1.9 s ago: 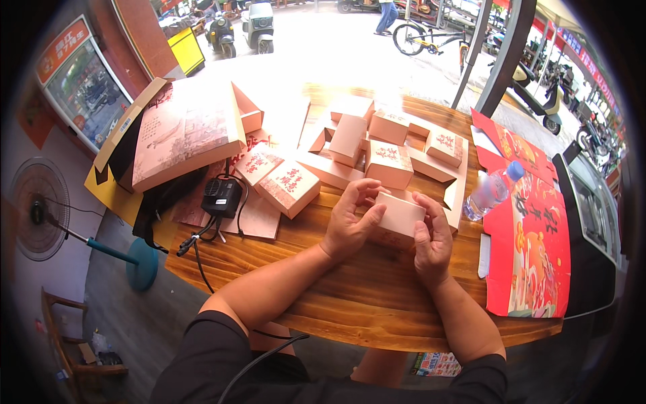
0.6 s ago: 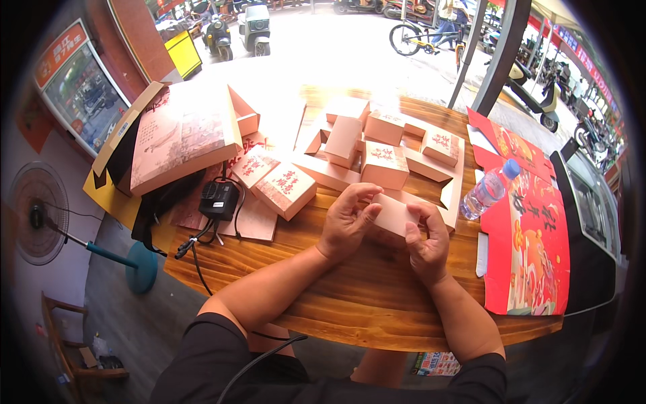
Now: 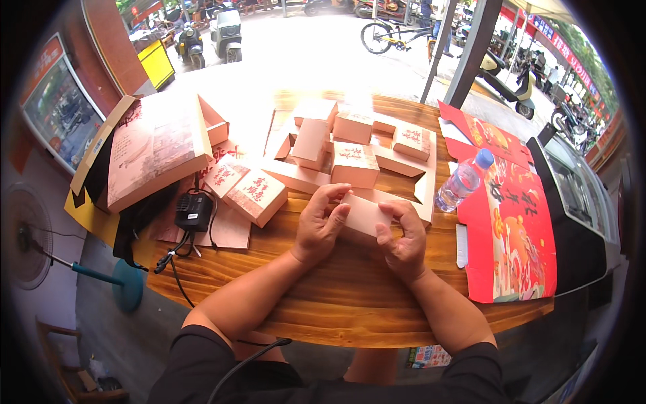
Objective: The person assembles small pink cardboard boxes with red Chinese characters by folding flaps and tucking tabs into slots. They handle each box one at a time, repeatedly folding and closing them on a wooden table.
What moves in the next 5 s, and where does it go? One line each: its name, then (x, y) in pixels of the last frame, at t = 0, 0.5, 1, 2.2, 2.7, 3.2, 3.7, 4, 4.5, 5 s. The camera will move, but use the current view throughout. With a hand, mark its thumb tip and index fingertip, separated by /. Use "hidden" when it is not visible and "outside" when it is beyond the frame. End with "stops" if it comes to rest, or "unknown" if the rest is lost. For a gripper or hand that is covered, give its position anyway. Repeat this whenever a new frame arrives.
small pink cardboard box: (363, 219) (362, 220) (358, 220) (348, 222) (337, 243) (368, 217) (370, 218) (376, 217) (376, 209) (370, 208)
left hand: (347, 206)/(347, 188) (342, 205)/(346, 191) (337, 202)/(343, 192) (312, 191)/(329, 182) (326, 197)/(345, 192) (338, 216)/(343, 182) (359, 230)/(354, 188) (365, 235)/(359, 190) (359, 225)/(359, 196) (350, 213)/(350, 189)
right hand: (379, 224)/(384, 206) (377, 225)/(382, 206) (375, 227)/(380, 207) (371, 231)/(370, 204) (351, 257)/(360, 197) (365, 229)/(384, 191) (379, 223)/(386, 203) (414, 210)/(398, 200) (399, 209)/(398, 210) (372, 231)/(378, 209)

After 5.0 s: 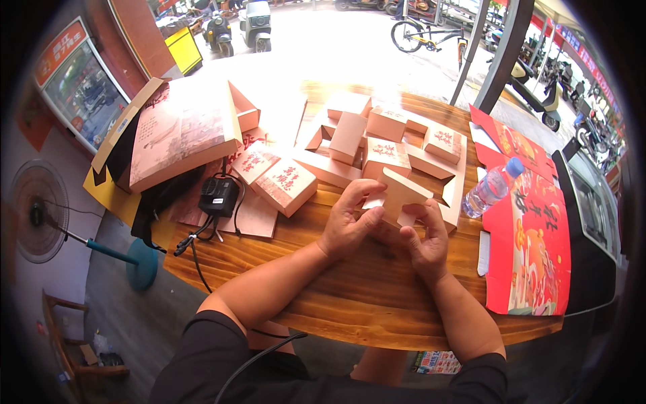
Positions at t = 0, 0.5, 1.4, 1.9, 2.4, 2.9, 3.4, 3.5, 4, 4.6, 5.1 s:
small pink cardboard box: (400, 207) (385, 193) (390, 191) (386, 187) (384, 187) (380, 185) (390, 206) (389, 206) (384, 212) (382, 218) (382, 220)
left hand: (379, 210)/(382, 186) (353, 189)/(360, 171) (374, 205)/(368, 170) (370, 205)/(364, 170) (365, 201)/(360, 168) (365, 199)/(351, 164) (369, 220)/(369, 183) (371, 222)/(371, 184) (373, 209)/(357, 171) (364, 201)/(355, 179) (346, 187)/(347, 175)
right hand: (400, 230)/(408, 209) (395, 227)/(410, 192) (400, 218)/(405, 198) (398, 216)/(403, 196) (398, 216)/(406, 193) (411, 218)/(426, 200) (409, 220)/(425, 196) (408, 221)/(420, 195) (406, 219)/(410, 186) (411, 208)/(400, 203) (409, 211)/(401, 202)

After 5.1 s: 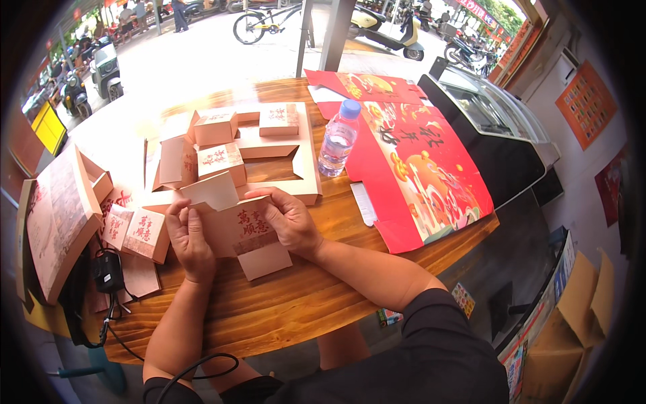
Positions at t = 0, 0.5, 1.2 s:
left hand: (193, 212)/(188, 200) (193, 208)/(189, 197) (221, 219)/(221, 204)

